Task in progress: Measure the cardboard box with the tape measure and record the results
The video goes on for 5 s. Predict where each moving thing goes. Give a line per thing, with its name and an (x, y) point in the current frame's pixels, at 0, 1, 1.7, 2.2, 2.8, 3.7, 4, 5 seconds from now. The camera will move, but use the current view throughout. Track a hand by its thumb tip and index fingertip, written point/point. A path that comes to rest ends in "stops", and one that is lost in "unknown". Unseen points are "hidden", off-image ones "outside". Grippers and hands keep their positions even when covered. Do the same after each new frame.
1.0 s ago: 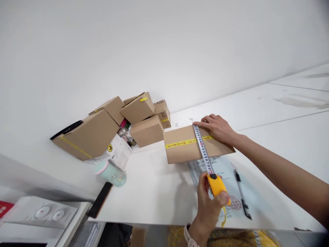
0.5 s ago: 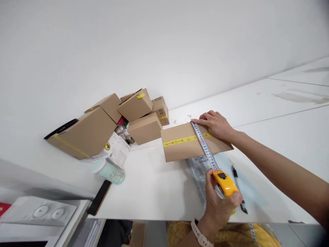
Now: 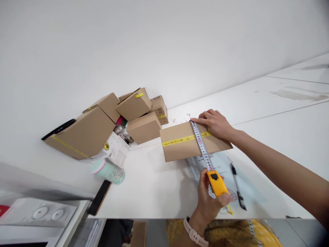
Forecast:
cardboard box with yellow tape stripe: (194, 139) (189, 132) (189, 132) (189, 136) (192, 138) stops
yellow tape measure: (217, 185) (223, 220) (154, 134) (160, 154) (177, 131) stops
black and clear pen: (238, 186) (238, 186) (238, 186) (238, 186) (244, 192) hidden hidden (255, 198)
left hand: (230, 197)/(213, 172) outside/(209, 186) (153, 127)/(155, 131) (162, 151)/(161, 148) (182, 134)/(171, 121) (210, 196)/(209, 187) (213, 200)/(213, 192) (233, 219)/(227, 204)
right hand: (204, 121)/(191, 120) (224, 175)/(220, 169) (220, 118)/(215, 123) (216, 146)/(213, 137) (234, 167)/(230, 165) unknown

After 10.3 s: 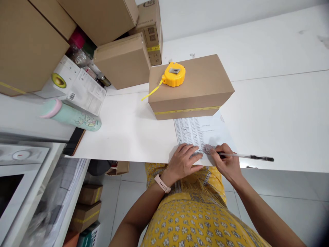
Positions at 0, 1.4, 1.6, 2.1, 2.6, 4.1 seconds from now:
yellow tape measure: (175, 75) (175, 75) (175, 75) (175, 75) (178, 76) (136, 82)
black and clear pen: (242, 156) (240, 156) (249, 155) (214, 139) (220, 143) (220, 143)
left hand: (204, 166)/(201, 155) (204, 166)/(202, 156) (203, 166)/(201, 155) (182, 119)/(181, 110) (183, 69)/(177, 67) (130, 69)/(138, 77)
right hand: (210, 149)/(217, 156) (209, 149)/(217, 156) (214, 144)/(218, 149) (222, 133)/(214, 123) (233, 128)/(228, 122) unknown

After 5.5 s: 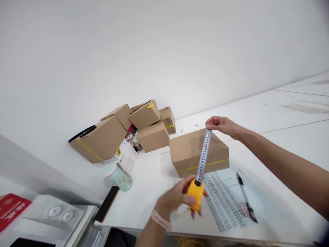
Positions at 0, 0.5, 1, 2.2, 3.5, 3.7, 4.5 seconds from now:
cardboard box with yellow tape stripe: (198, 153) (198, 153) (198, 153) (198, 153) (201, 145) stops
yellow tape measure: (195, 195) (207, 165) (212, 170) (176, 174) (216, 193) stops
left hand: (195, 201)/(200, 180) (206, 158)/(208, 160) (211, 161)/(213, 163) (182, 173)/(174, 169) (225, 198)/(216, 184) (233, 201)/(221, 186) (230, 207)/(217, 186)
right hand: (205, 127)/(208, 126) (200, 128)/(197, 131) (194, 131)/(192, 132) (233, 138)/(225, 140) (212, 129)/(199, 126) stops

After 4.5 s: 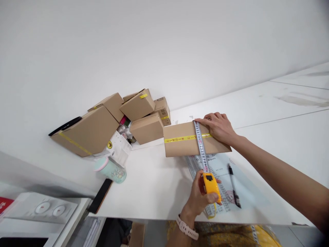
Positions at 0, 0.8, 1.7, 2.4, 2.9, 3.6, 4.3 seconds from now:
cardboard box with yellow tape stripe: (196, 139) (201, 162) (201, 162) (198, 142) stops
yellow tape measure: (211, 187) outside (188, 149) (191, 130) stops
black and clear pen: (233, 185) (233, 185) hidden (241, 174) (281, 183) (241, 193) (250, 194)
left hand: (222, 200)/(210, 179) outside/(229, 232) (192, 153)/(182, 134) (208, 146)/(198, 126) (235, 226)/(227, 205) stops
right hand: (206, 122)/(196, 120) (236, 145)/(224, 142) (232, 189)/(234, 184) (240, 189)/(237, 182) (274, 196)/(294, 206) (229, 188)/(227, 184) (228, 193)/(239, 203)

